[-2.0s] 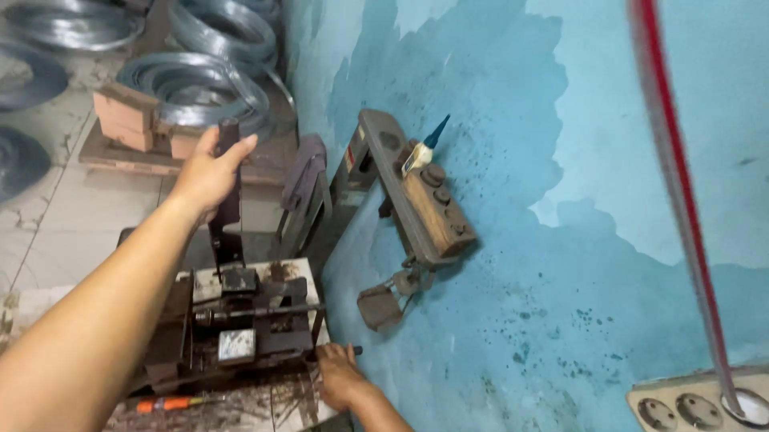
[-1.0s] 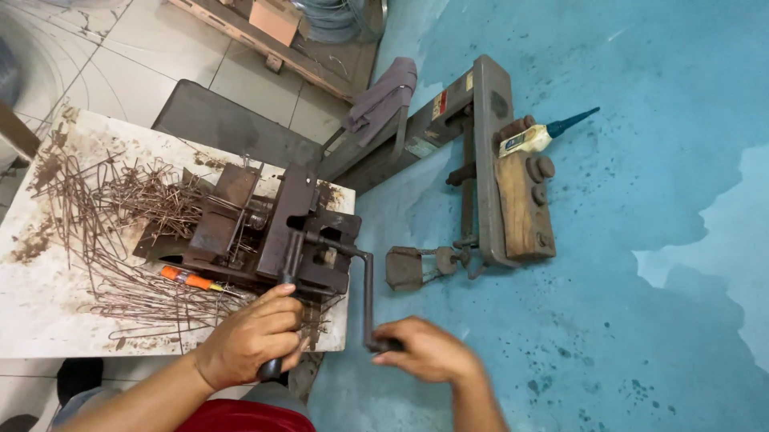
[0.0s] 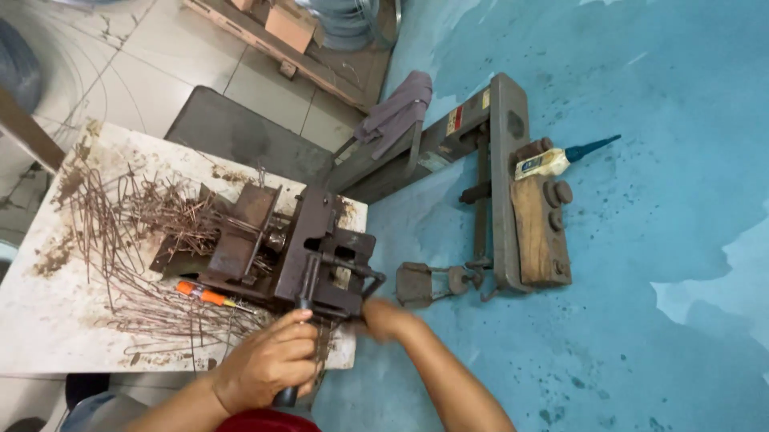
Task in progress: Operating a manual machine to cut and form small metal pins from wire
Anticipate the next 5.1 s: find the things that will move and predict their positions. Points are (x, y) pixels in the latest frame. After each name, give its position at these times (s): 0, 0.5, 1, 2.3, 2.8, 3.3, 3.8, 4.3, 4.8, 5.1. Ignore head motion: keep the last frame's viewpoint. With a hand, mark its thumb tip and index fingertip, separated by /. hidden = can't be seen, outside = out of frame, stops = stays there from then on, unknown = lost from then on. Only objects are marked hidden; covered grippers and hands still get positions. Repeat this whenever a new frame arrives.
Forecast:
hinged metal clamp lever with black handle: (306, 294) (302, 293) (304, 294) (325, 152) (337, 144) stops
black metal hand crank: (369, 292) (373, 274) (407, 261) (401, 412) (395, 395) (412, 343) stops
thin U-shaped wire pin: hidden hidden hidden hidden hidden hidden (160, 353) (271, 342) (302, 265) (285, 247)
left hand: (321, 372)/(301, 379) (317, 369)/(299, 382) (320, 376)/(307, 364) (335, 149)/(305, 149) (263, 273)/(234, 301) (243, 280)/(255, 258) (124, 403)/(130, 378) (238, 346)/(248, 328) (250, 264)/(245, 241) (228, 272)/(227, 232)
right hand: (347, 328)/(362, 326) (366, 286)/(368, 286) (438, 229)/(444, 213) (361, 373)/(368, 371) (361, 367)/(369, 365) (269, 353)/(272, 351) (192, 331)/(197, 332) (299, 357)/(295, 360) (355, 288)/(355, 289) (336, 263)/(340, 264)

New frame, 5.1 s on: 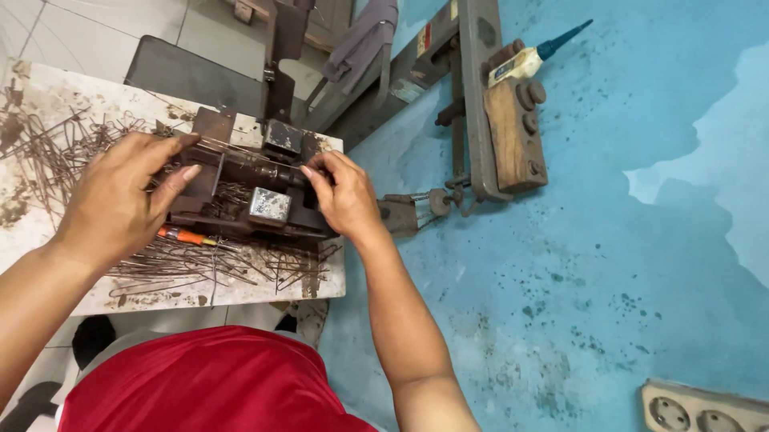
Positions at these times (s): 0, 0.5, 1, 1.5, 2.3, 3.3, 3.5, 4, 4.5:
hinged metal clamp lever with black handle: (290, 24) (290, 24) (290, 24) (290, 24) (290, 24) (296, 176) (289, 197) (277, 203) (280, 196)
black metal hand crank: (382, 209) (382, 209) (382, 209) (372, 193) (357, 204) (385, 225) (402, 163) (357, 229) (348, 217)
left hand: (191, 180)/(184, 142) (226, 195)/(229, 149) (247, 178)/(223, 181) (222, 173)/(231, 151) (229, 182)/(263, 120) (323, 237)/(313, 232) (313, 258)/(302, 256) (298, 272)/(279, 278) (308, 269)/(286, 271)
right hand: (306, 169)/(312, 172) (284, 163)/(292, 168) (238, 221)/(241, 227) (357, 200)/(361, 179) (348, 226)/(348, 221) (383, 284)/(381, 271) (424, 171)/(435, 153) (364, 298)/(375, 292) (344, 275)/(356, 273)

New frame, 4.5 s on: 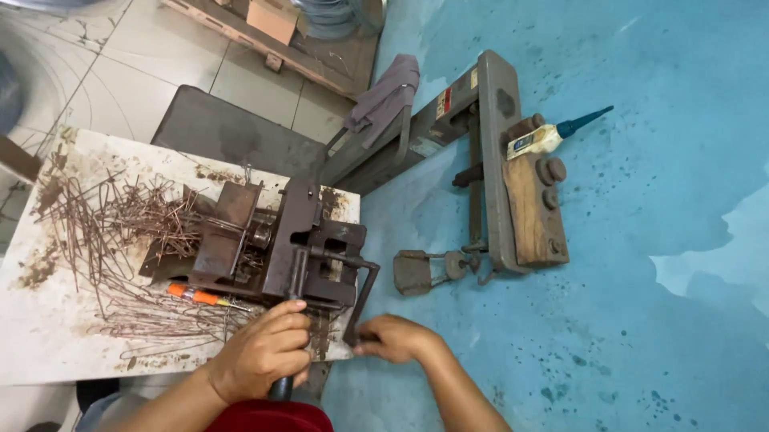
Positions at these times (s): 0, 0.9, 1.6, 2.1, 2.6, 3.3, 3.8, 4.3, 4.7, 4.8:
hinged metal clamp lever with black handle: (296, 286) (298, 285) (296, 277) (298, 270) (329, 119) (313, 108) stops
black metal hand crank: (362, 301) (387, 226) (405, 264) (405, 323) (404, 374) (382, 327) (375, 318) (377, 287) stops
left hand: (318, 364)/(296, 364) (316, 360)/(298, 361) (315, 369)/(307, 355) (331, 354)/(315, 344) (363, 141)/(337, 111) (250, 244)/(232, 268) (261, 264)/(240, 264) (136, 370)/(139, 358) (117, 369)/(98, 352) (123, 350)/(123, 345)
right hand: (354, 352)/(366, 348) (405, 197)/(412, 183) (441, 241)/(447, 220) (432, 302)/(435, 278) (396, 386)/(401, 374) (371, 353)/(378, 340) (366, 348)/(375, 322) (202, 349)/(191, 350) (191, 354)/(192, 352) (191, 355)/(191, 352)

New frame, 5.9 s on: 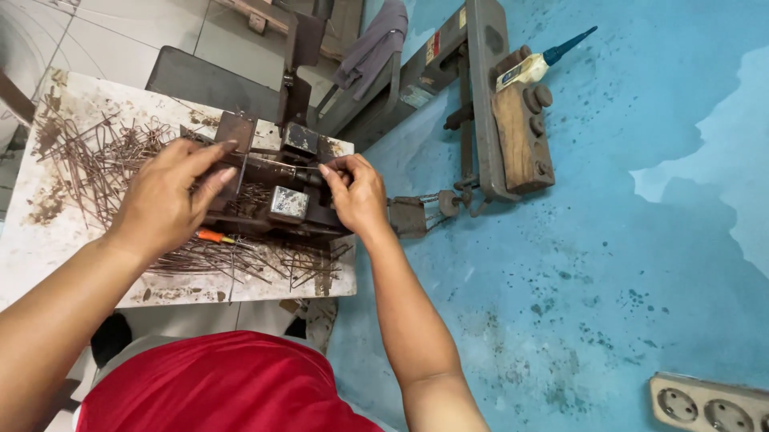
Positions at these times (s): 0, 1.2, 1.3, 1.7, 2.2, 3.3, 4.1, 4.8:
hinged metal clamp lever with black handle: (309, 31) (309, 31) (309, 31) (309, 31) (309, 31) (319, 126) (300, 202) (300, 204)
black metal hand crank: (399, 202) (399, 202) (399, 202) (365, 224) (368, 198) (369, 233) (363, 207) (367, 226)
left hand: (229, 177)/(225, 148) (242, 179)/(248, 175) (233, 172)/(247, 169) (234, 169)/(247, 160) (242, 183)/(279, 132) (385, 110)/(358, 114) (328, 244)/(307, 252) (323, 256)/(302, 259)
right hand: (324, 169)/(327, 172) (262, 232)/(268, 210) (354, 210)/(361, 198) (358, 210)/(366, 227) (359, 208)/(357, 191) (363, 277)/(360, 262) (355, 244)/(353, 238) (367, 282)/(377, 283)

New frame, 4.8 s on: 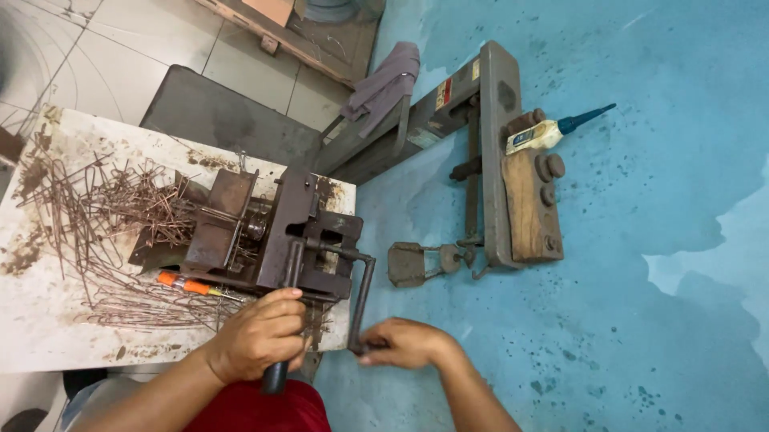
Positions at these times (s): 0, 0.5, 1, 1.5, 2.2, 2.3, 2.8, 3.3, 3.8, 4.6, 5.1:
hinged metal clamp lever with black handle: (292, 276) (293, 278) (292, 275) (295, 279) (306, 261) (321, 203) (316, 95) stops
black metal hand crank: (362, 302) (362, 267) (367, 236) (408, 276) (428, 388) (425, 385) (410, 364) (396, 341) (391, 339) (383, 299) (383, 299)
left hand: (311, 349)/(289, 348) (313, 349)/(293, 351) (312, 343)/(287, 349) (314, 349)/(301, 348) (359, 265)/(334, 263) (383, 198)/(346, 187) (319, 130)/(317, 86) (258, 238)/(235, 251) (258, 239)/(256, 230) (75, 336)/(76, 314) (86, 321)/(84, 305)
right hand: (359, 363)/(370, 359) (353, 288)/(358, 285) (369, 210)/(368, 206) (442, 272)/(441, 253) (415, 377)/(411, 357) (408, 378)/(408, 357) (377, 366)/(382, 347) (369, 350)/(373, 336) (370, 350)/(375, 330) (148, 328)/(152, 321) (152, 323)/(157, 320)

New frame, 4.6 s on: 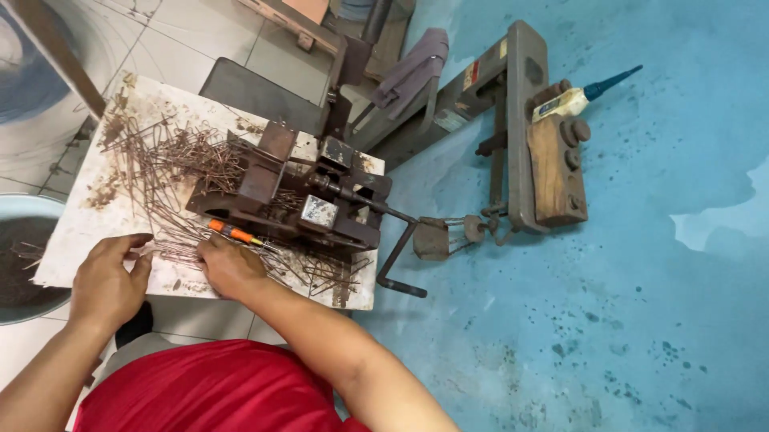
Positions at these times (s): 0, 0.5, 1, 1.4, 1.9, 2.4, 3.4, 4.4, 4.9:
black metal hand crank: (396, 250) (396, 250) (396, 250) (396, 250) (396, 250) (396, 250) (396, 250) (433, 194) (433, 187)
thin U-shaped wire pin: hidden (179, 246) (185, 241) (198, 219) (305, 201) (313, 175) hidden hidden hidden
left hand: (146, 256)/(147, 238) (153, 248)/(151, 236) (145, 235)/(141, 230) (165, 204)/(159, 199) (268, 191)/(270, 183) (268, 188)/(274, 156) (269, 178)/(289, 172) (281, 188)/(294, 169) (282, 187)/(319, 142)
right hand: (202, 261)/(205, 257) (207, 256)/(210, 255) (223, 251)/(223, 250) (235, 238)/(236, 229) (357, 224)/(358, 225) (356, 191)/(356, 195) (388, 228)/(391, 219) (397, 221)/(400, 193) (388, 222)/(400, 192)

